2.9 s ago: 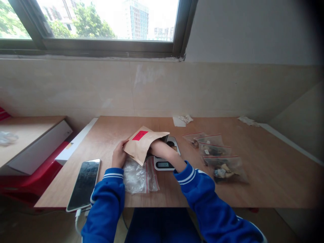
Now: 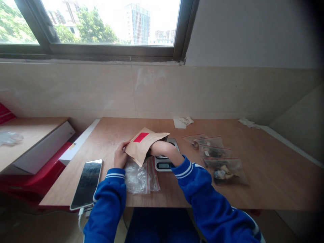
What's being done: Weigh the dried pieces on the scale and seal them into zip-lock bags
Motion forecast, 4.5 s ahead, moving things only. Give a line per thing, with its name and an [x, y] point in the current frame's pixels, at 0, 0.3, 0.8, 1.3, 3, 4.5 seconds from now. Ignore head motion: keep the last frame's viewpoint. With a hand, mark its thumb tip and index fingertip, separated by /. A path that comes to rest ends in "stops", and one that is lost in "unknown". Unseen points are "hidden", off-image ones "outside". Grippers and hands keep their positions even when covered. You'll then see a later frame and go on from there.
brown paper pouch with red label: [144, 144] [143, 146] [138, 131] [137, 130] [139, 140] [129, 127]
left hand: [130, 149]/[131, 143] [129, 149]/[130, 144] [130, 148]/[129, 145] [131, 148]/[129, 146] [130, 150]/[130, 143] [137, 160]/[136, 150]
right hand: [140, 149]/[136, 142] [147, 158]/[140, 158] [178, 133]/[177, 130] [179, 132]/[176, 137] [143, 143]/[141, 145] [159, 166]/[159, 165]

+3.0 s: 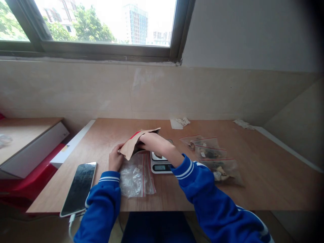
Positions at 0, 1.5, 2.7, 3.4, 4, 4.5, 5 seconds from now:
brown paper pouch with red label: [135, 142] [123, 129] stops
clear zip-lock bag with red seal: hidden [151, 157] [145, 151] [145, 152] [144, 152] [146, 153] [146, 156]
round orange-brown dried piece: [171, 153] [171, 153] [170, 154] [141, 150] [140, 150] [142, 151] [143, 153]
handful of dark and tan dried pieces: [163, 145] [163, 145] [163, 145] [163, 145] [165, 146] [168, 141] [155, 148]
left hand: [125, 152]/[126, 145] [131, 162]/[130, 153] [138, 155]/[132, 153] [137, 157]/[133, 152] [135, 157]/[130, 154] [137, 159]/[132, 153] [140, 159]/[135, 155]
right hand: [138, 144]/[136, 146] [154, 168]/[154, 167] [173, 151]/[174, 151] [166, 141]/[164, 135] [163, 149]/[164, 144] [164, 143]/[167, 137] [150, 148]/[150, 151]

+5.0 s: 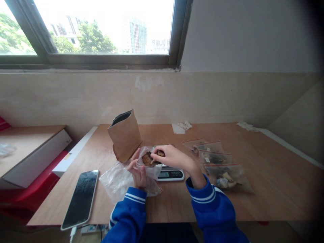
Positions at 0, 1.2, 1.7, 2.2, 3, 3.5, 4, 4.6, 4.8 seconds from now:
clear zip-lock bag with red seal: [148, 163] [146, 163] [145, 159] [144, 159] [148, 162] [148, 163] [141, 158] [161, 167] [164, 170]
handful of dark and tan dried pieces: [157, 155] [146, 158] [147, 155] [145, 154] [148, 157] hidden hidden hidden hidden
few brown dried pieces: [163, 160] [163, 160] [163, 160] [160, 156] [156, 146] [151, 158] hidden hidden hidden
left hand: [143, 167]/[138, 163] [139, 164]/[134, 160] [134, 162]/[130, 160] [131, 162]/[129, 160] [141, 164]/[135, 162] [139, 166]/[135, 162] [129, 162]/[127, 160] [149, 159]/[151, 154] [152, 163]/[153, 162]
right hand: [152, 156]/[153, 158] [144, 144]/[138, 147] [162, 136]/[155, 136] [158, 156]/[156, 154] [157, 139]/[153, 141] [147, 140]/[145, 144] [151, 157]/[154, 151] [177, 160]/[168, 156] [186, 164]/[178, 162]

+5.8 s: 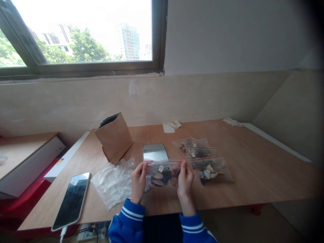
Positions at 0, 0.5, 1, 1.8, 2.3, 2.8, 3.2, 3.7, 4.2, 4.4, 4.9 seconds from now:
clear zip-lock bag with red seal: [163, 175] [159, 175] [159, 175] [161, 175] [159, 177] [159, 176] [158, 177] [159, 176] [158, 178] stops
left hand: [147, 163]/[152, 164] [144, 166]/[145, 166] [143, 167]/[145, 168] [147, 169]/[147, 168] [145, 169]/[145, 168] [148, 169]/[149, 168] [148, 170]/[149, 170] [150, 171]/[151, 172] [151, 171]/[151, 171] [151, 171]/[151, 172] [154, 173]/[154, 173]
right hand: [185, 161]/[176, 168] [177, 163]/[173, 158] [177, 164]/[173, 163] [178, 164]/[175, 164] [173, 165]/[172, 165] [173, 166]/[173, 160] [170, 167]/[168, 166] [171, 167]/[168, 164] [167, 169]/[166, 168] [168, 169]/[166, 169] [164, 172]/[161, 170]

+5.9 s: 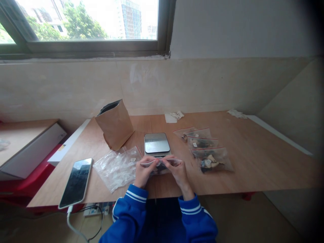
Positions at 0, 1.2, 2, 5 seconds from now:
brown paper pouch with red label: [115, 125] [115, 125] [124, 129] [130, 143]
clear zip-lock bag with red seal: [160, 166] [175, 149] [180, 133] [180, 133]
left hand: [158, 161]/[158, 162] [124, 146]/[136, 144] [118, 146]/[116, 141] [119, 148]/[119, 141]
right hand: [163, 161]/[162, 161] [193, 134]/[179, 143] [156, 125]/[149, 116] [133, 146]/[124, 145]

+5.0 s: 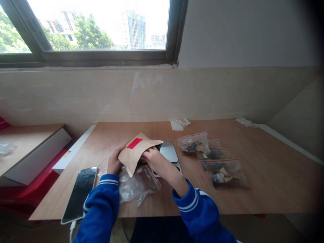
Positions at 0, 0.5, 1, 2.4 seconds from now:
brown paper pouch with red label: [137, 151] [136, 149] [135, 143] [135, 142]
dark and tan dried slices: hidden [147, 156] [164, 150] [158, 150]
right hand: [142, 156]/[133, 155] [148, 152]/[141, 156] [164, 146]/[161, 146] [162, 143]/[159, 143]

